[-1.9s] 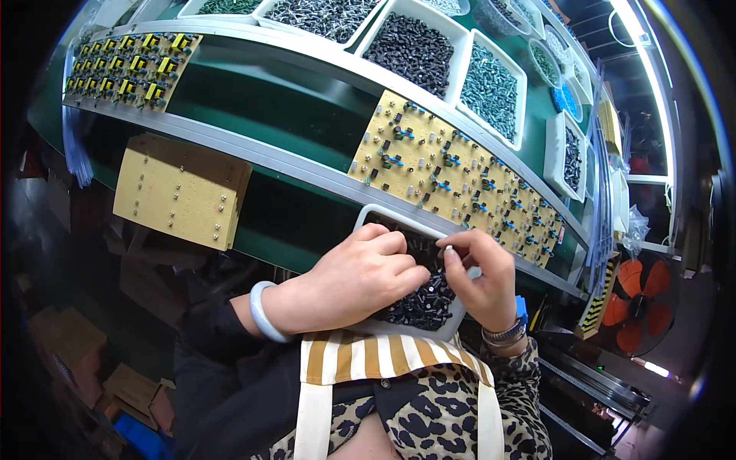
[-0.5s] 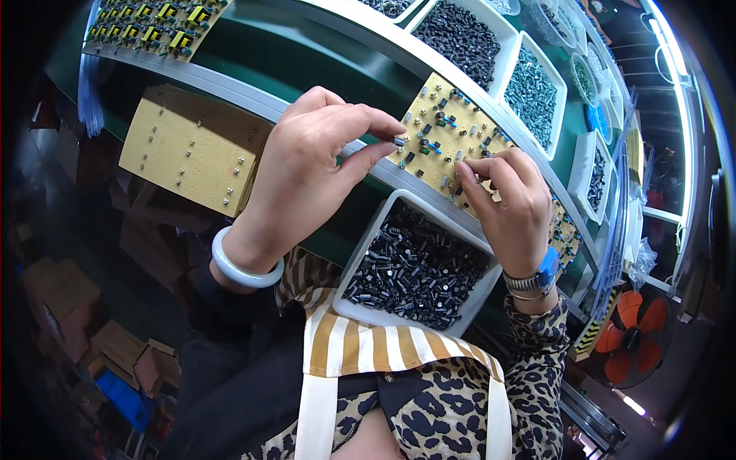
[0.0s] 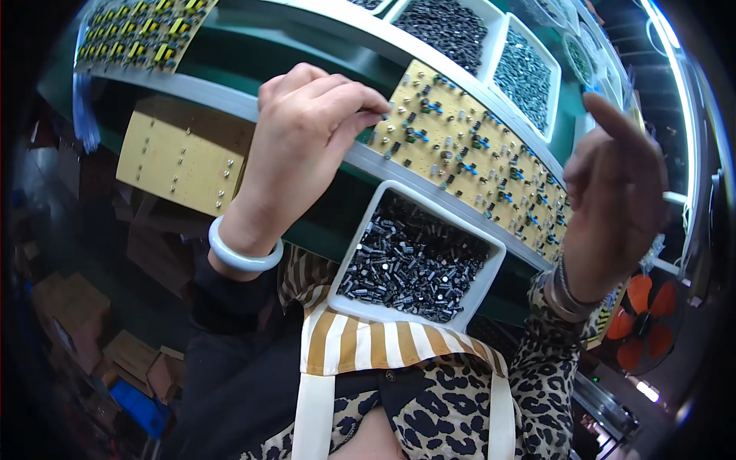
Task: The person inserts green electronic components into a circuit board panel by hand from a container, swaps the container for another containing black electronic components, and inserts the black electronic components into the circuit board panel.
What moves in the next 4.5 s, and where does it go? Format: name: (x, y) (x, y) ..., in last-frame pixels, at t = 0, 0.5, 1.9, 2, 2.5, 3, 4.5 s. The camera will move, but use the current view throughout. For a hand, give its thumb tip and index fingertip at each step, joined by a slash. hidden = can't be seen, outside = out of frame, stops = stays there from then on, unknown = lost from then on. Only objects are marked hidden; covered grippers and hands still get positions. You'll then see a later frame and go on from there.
small black capacitor: hidden hidden hidden hidden (411, 129) (395, 109) hidden
left hand: (366, 119)/(375, 108) (362, 113)/(378, 108) (419, 277)/(423, 273) (425, 278)/(429, 271) (399, 141)/(407, 124) (383, 112)/(392, 102) (422, 209)/(435, 201)
right hand: (582, 152)/(583, 82) (406, 269)/(399, 250) (478, 152)/(473, 134) (481, 146)/(477, 127) (471, 134)/(473, 124) (465, 132)/(475, 125) (489, 139)/(484, 118)

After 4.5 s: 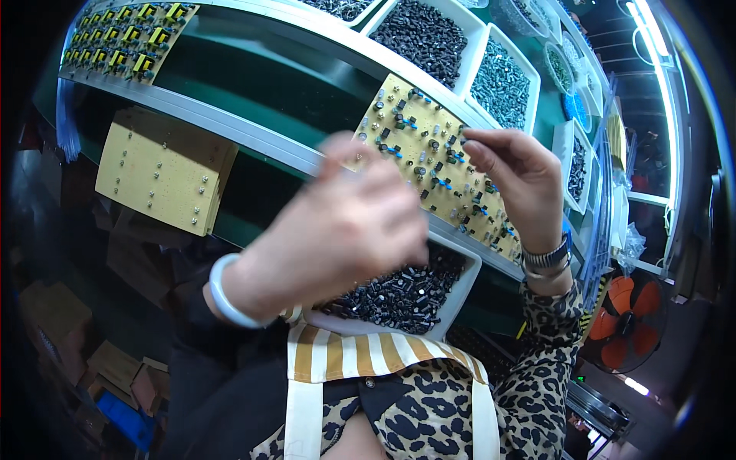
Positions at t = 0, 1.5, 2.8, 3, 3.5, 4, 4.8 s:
small black capacitor: hidden hidden hidden hidden (524, 196) (514, 176) hidden
left hand: (397, 225)/(410, 216) (372, 134)/(387, 105) (382, 61)/(370, 57) (382, 68)/(377, 60) (390, 289)/(394, 281) (435, 301)/(433, 302) (451, 236)/(475, 224)
right hand: (466, 152)/(462, 130) (427, 179)/(442, 166) (389, 274)/(402, 266) (390, 275)/(401, 263) (521, 207)/(525, 190) (518, 185)/(522, 176) (508, 207)/(517, 201)

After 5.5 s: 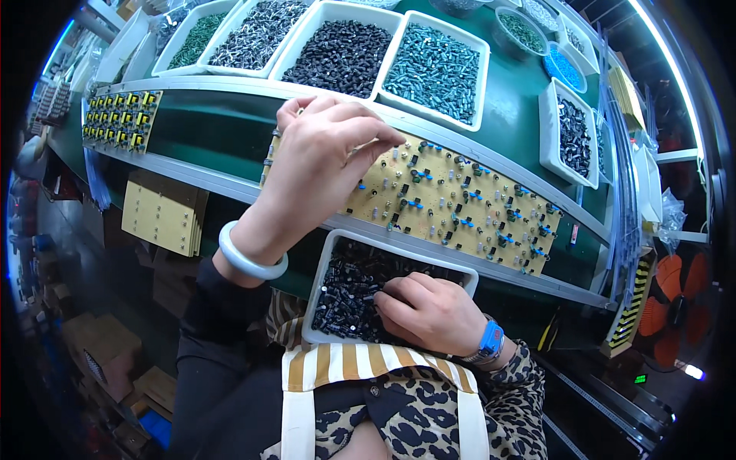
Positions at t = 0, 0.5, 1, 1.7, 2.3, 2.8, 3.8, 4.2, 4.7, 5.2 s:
small black capacitor: hidden hidden hidden (479, 215) (467, 188) (459, 188) hidden hidden hidden hidden
left hand: (384, 148)/(395, 142) (394, 132)/(406, 130) (390, 136)/(412, 127) (384, 319)/(405, 307) (390, 316)/(408, 303) (403, 314)/(408, 302) (374, 175)/(383, 168) (381, 160)/(395, 155) (379, 161)/(391, 163) (384, 239)/(401, 232)
right hand: (387, 315)/(382, 301) (388, 308)/(391, 297) (403, 295)/(389, 276) (478, 228)/(475, 207) (472, 201)/(469, 179) (469, 195)/(455, 170) (391, 318)/(383, 302) (388, 315)/(385, 299) (392, 307)/(384, 292) (448, 247)/(449, 227)

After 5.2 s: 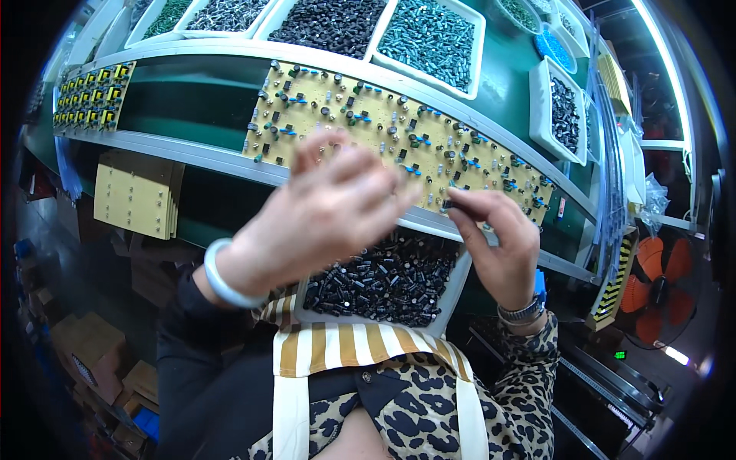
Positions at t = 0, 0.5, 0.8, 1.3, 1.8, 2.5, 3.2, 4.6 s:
small black capacitor: (449, 204) (448, 183) (450, 183) (447, 182) hidden hidden hidden hidden
small black capacitor: hidden hidden hidden (398, 242) (376, 194) hidden hidden hidden
left hand: (382, 208)/(399, 200) (379, 289)/(385, 287) (385, 288)/(395, 282) (383, 247)/(387, 238) (358, 201)/(374, 186) (364, 154)/(377, 150) (367, 156)/(380, 154) (463, 260)/(481, 253)
right hand: (447, 217)/(449, 195) (459, 190)/(461, 179) (459, 190)/(461, 179) (456, 191)/(454, 177) (427, 238)/(430, 224) (381, 292)/(381, 276) (384, 292)/(381, 276) (521, 220)/(526, 214)

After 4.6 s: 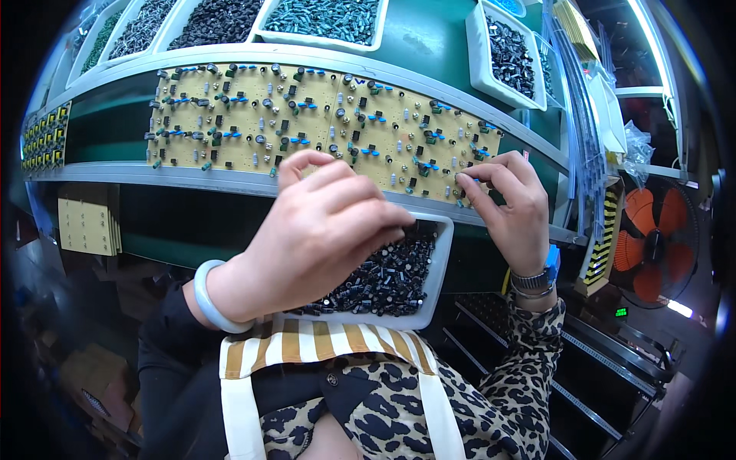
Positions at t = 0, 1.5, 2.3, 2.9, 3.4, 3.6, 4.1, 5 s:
small black capacitor: hidden hidden (475, 167) (472, 145) (464, 143) (465, 140) hidden hidden
left hand: (385, 235)/(402, 224) (393, 153)/(391, 148) (359, 275)/(365, 271) (361, 290)/(358, 284) (364, 288)/(372, 277) (367, 279)/(385, 271) (367, 223)/(387, 199) (392, 120)/(395, 115)
right hand: (467, 179)/(472, 172) (371, 291)/(351, 273) (470, 181)/(472, 159) (477, 154)/(477, 130) (473, 152)/(472, 139) (470, 152)/(470, 139) (468, 157)/(473, 147) (357, 281)/(357, 264)

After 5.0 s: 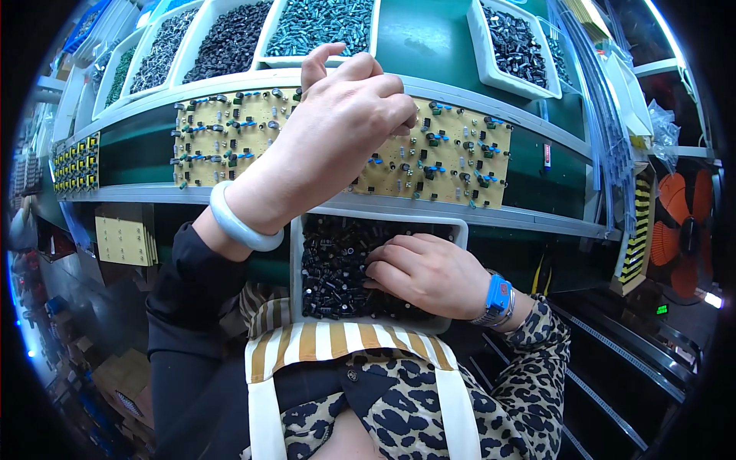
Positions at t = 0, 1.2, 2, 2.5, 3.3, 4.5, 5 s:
white tray of black capacitors: (368, 267) (368, 267) (368, 267) (368, 267) (368, 267) (518, 53) (445, 60)
small black capacitor: hidden hidden (399, 188) (398, 116) hidden hidden hidden
left hand: (398, 127)/(399, 122) (379, 290)/(387, 290) (376, 195)/(389, 181) (382, 118)/(396, 105) (397, 93)/(404, 89) (320, 265)/(317, 256) (313, 267)/(311, 264)
right hand: (377, 287)/(377, 270) (491, 127)/(492, 110) (485, 129)/(477, 111) (420, 307)/(444, 227) (371, 295)/(352, 276) (588, 28)/(590, 38) (444, 7)/(448, 7)

